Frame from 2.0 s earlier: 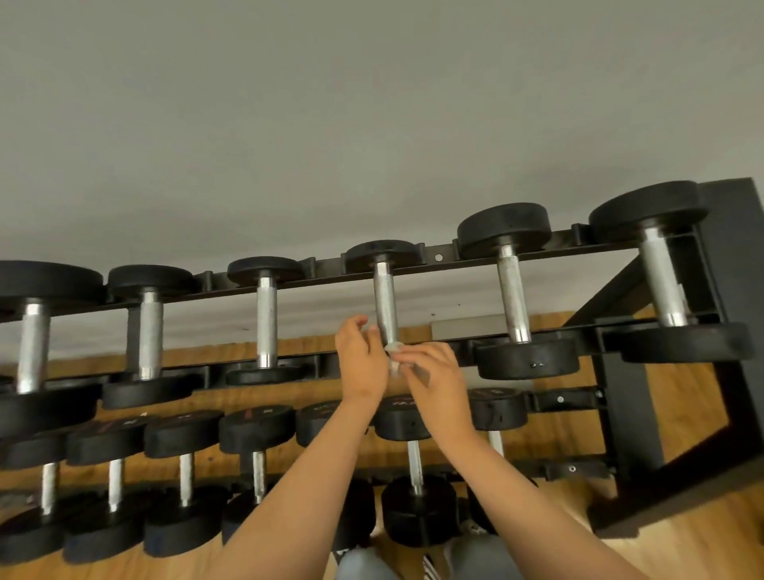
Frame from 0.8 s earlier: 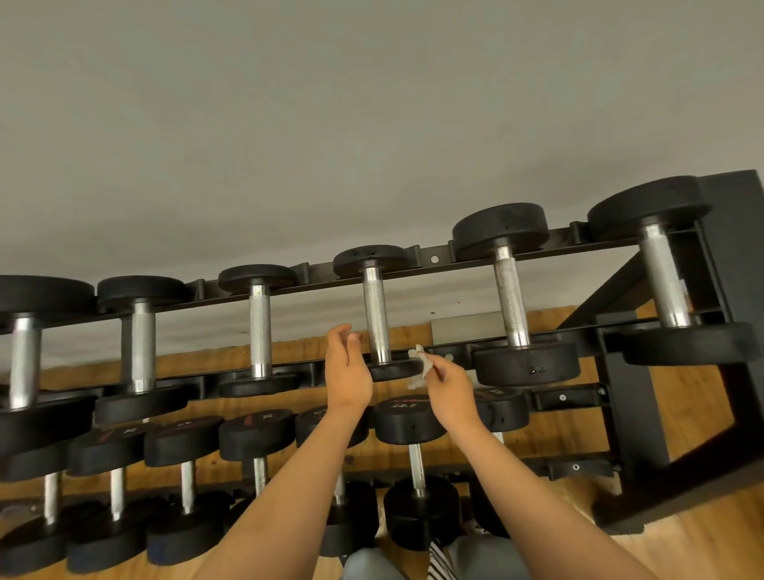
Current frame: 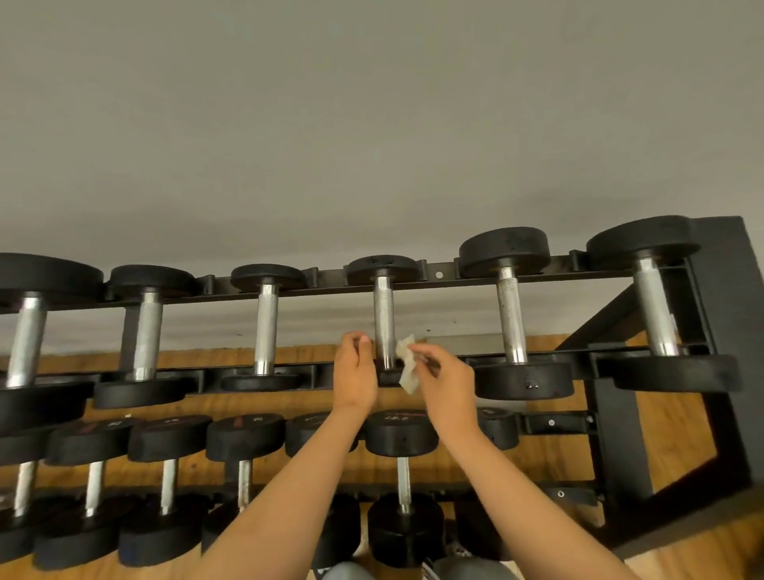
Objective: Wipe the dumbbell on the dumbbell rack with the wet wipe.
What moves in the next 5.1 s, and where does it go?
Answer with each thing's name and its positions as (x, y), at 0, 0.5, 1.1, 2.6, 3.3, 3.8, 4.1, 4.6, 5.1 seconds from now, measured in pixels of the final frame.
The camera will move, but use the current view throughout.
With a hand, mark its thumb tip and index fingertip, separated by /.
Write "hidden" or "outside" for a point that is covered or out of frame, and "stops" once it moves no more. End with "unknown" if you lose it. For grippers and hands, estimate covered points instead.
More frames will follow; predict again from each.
crumpled white wet wipe: (407, 364) (389, 287) (396, 284) (392, 308) (395, 316) (390, 330) (385, 352) stops
right hand: (412, 364)/(406, 345) (386, 291)/(391, 281) (388, 285)/(389, 289) (386, 309)/(394, 308) (391, 317)/(396, 315) (385, 328)/(395, 330) (382, 350)/(397, 350) (381, 362)/(399, 355) (387, 354)/(397, 349)

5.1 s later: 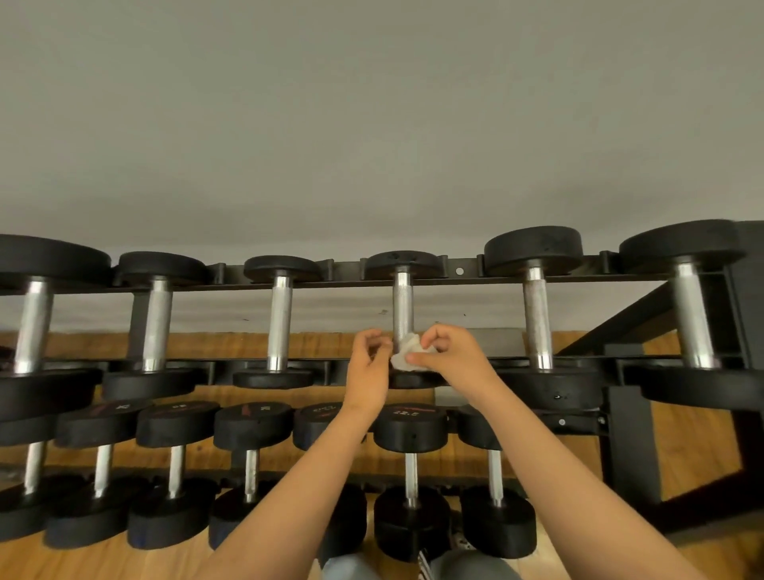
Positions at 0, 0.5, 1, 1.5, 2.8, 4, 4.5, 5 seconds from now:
crumpled white wet wipe: (408, 353) (357, 342) (390, 352) (401, 354) (405, 349) (403, 338) (393, 331) (397, 304)
left hand: (386, 340)/(386, 330) (360, 343)/(351, 342) (384, 347)/(395, 353) (412, 365)/(395, 351) (413, 352)/(413, 347) (417, 346)/(407, 336) (407, 332)/(396, 327) (410, 302)/(397, 294)
right hand: (406, 355)/(417, 350) (419, 321)/(411, 327) (430, 319)/(417, 336) (435, 320)/(419, 333) stops

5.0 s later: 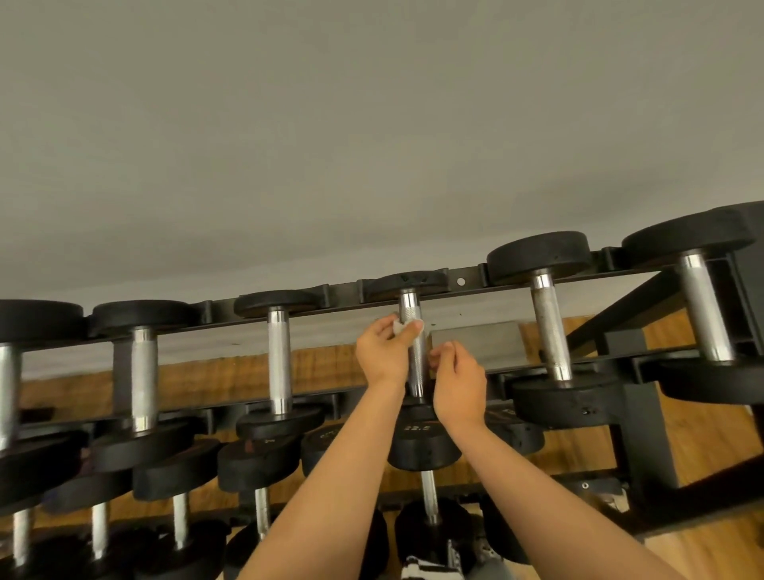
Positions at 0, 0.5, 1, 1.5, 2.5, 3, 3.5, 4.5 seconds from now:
crumpled white wet wipe: (403, 328) (392, 317) (389, 307) (400, 327) (417, 287) (403, 283) (376, 279) (367, 299)
left hand: (417, 325)/(401, 316) (402, 310)/(400, 308) (408, 297)/(392, 308) (423, 330)/(409, 333) (405, 270)/(403, 256) (403, 285)/(395, 262) (374, 289)/(368, 264) (357, 296)/(362, 286)

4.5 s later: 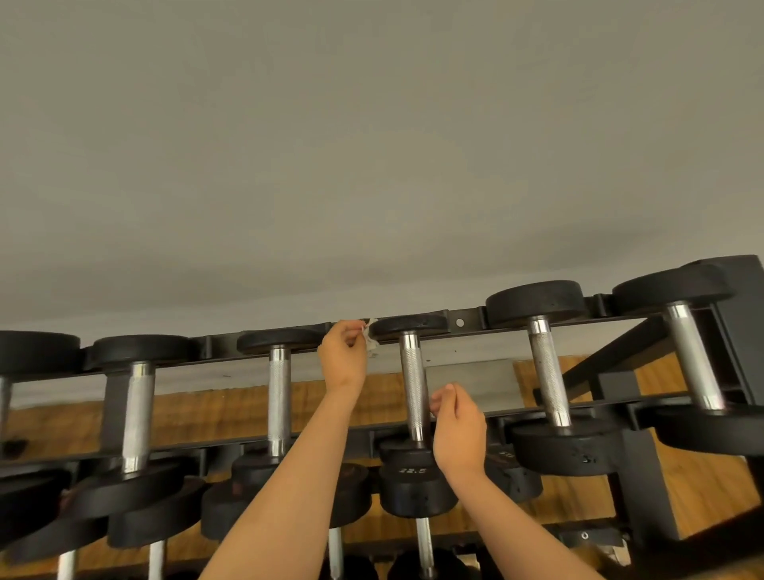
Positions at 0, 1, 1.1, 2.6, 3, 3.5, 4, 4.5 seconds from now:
crumpled white wet wipe: (369, 338) (420, 324) (417, 324) (435, 338) (437, 333) (462, 324) (492, 315) (553, 280)
left hand: (359, 335)/(364, 325) (417, 327)/(417, 306) (415, 327)/(414, 308) (381, 410)/(394, 407) (379, 412)/(391, 409) (388, 404)/(400, 413) (447, 383)/(442, 372) (556, 384)/(534, 380)
right hand: (449, 387)/(430, 403) (439, 388)/(428, 398) (446, 375)/(443, 370) (438, 334)/(431, 326) (445, 333)/(441, 317) (391, 331)/(373, 320) (501, 322)/(490, 308) (561, 314)/(550, 284)

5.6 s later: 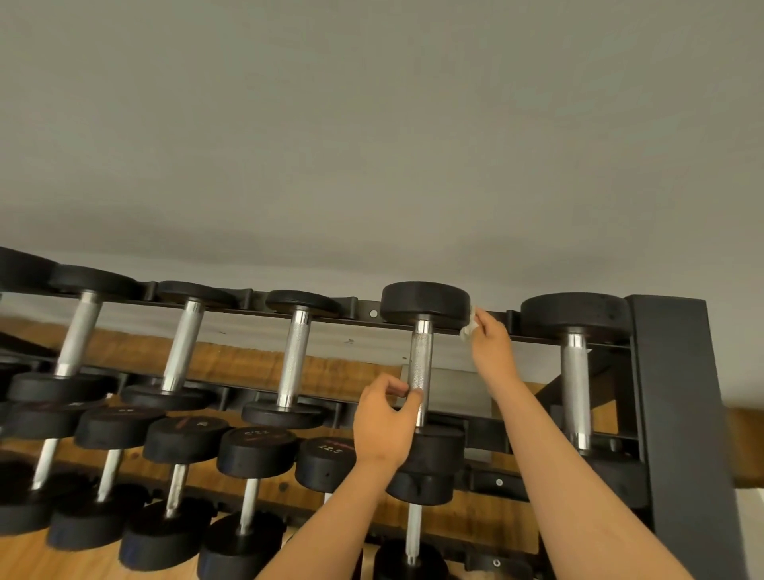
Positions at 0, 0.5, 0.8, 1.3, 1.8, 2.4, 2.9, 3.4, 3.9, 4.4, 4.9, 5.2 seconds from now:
crumpled white wet wipe: (470, 325) (462, 333) (464, 329) (460, 300) (408, 289) (429, 297) (392, 289) (399, 276) (382, 290) (370, 299) (408, 316) (423, 340)
left hand: (417, 389)/(410, 391) (412, 389)/(413, 391) (411, 388)/(411, 392) (410, 388)/(412, 394) (407, 387)/(410, 396) (407, 304)/(402, 263) (437, 334)/(422, 284) (436, 330)/(397, 268) (433, 340)/(390, 286) (441, 347)/(391, 286) (410, 342)/(429, 316) (411, 356)/(432, 341)
right hand: (467, 319)/(455, 307) (461, 329)/(455, 310) (461, 331)/(455, 309) (461, 322)/(460, 283) (426, 311)/(402, 281) (445, 362)/(467, 324) (415, 389)/(423, 377) (431, 395)/(439, 382) (436, 398)/(436, 386) (437, 398)/(436, 385) (433, 396)/(434, 385) (431, 395)/(431, 387)

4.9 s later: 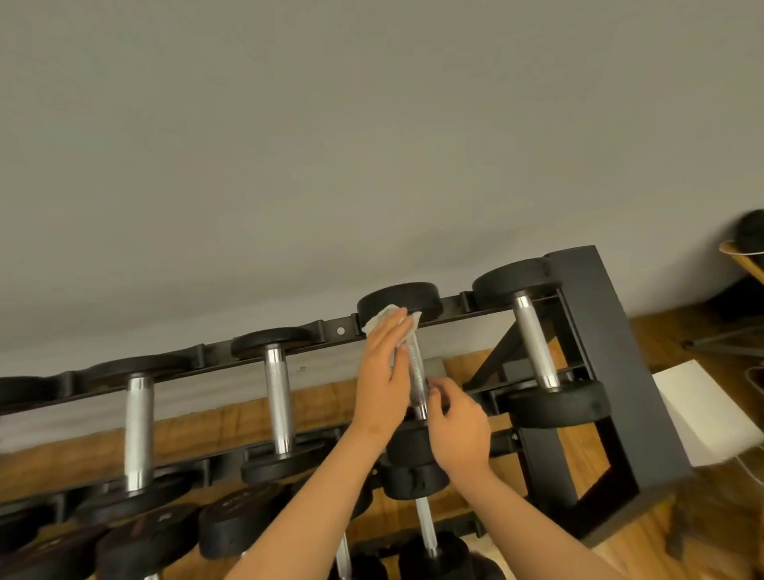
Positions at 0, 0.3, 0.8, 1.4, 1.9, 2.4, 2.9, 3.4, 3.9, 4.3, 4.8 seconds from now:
crumpled white wet wipe: (392, 322) (409, 340) (404, 328) (394, 331) (401, 332) (399, 331) (396, 338) (402, 332) (391, 340) (396, 331) (398, 334)
left hand: (401, 345)/(410, 316) (401, 358)/(417, 338) (408, 333)/(392, 328) (403, 333)/(378, 334) (403, 333)/(391, 329) (407, 323)/(405, 330) (405, 339)/(405, 345) (413, 331)/(413, 341) (402, 339)/(404, 358) (410, 327)/(407, 332) (401, 324)/(401, 336)

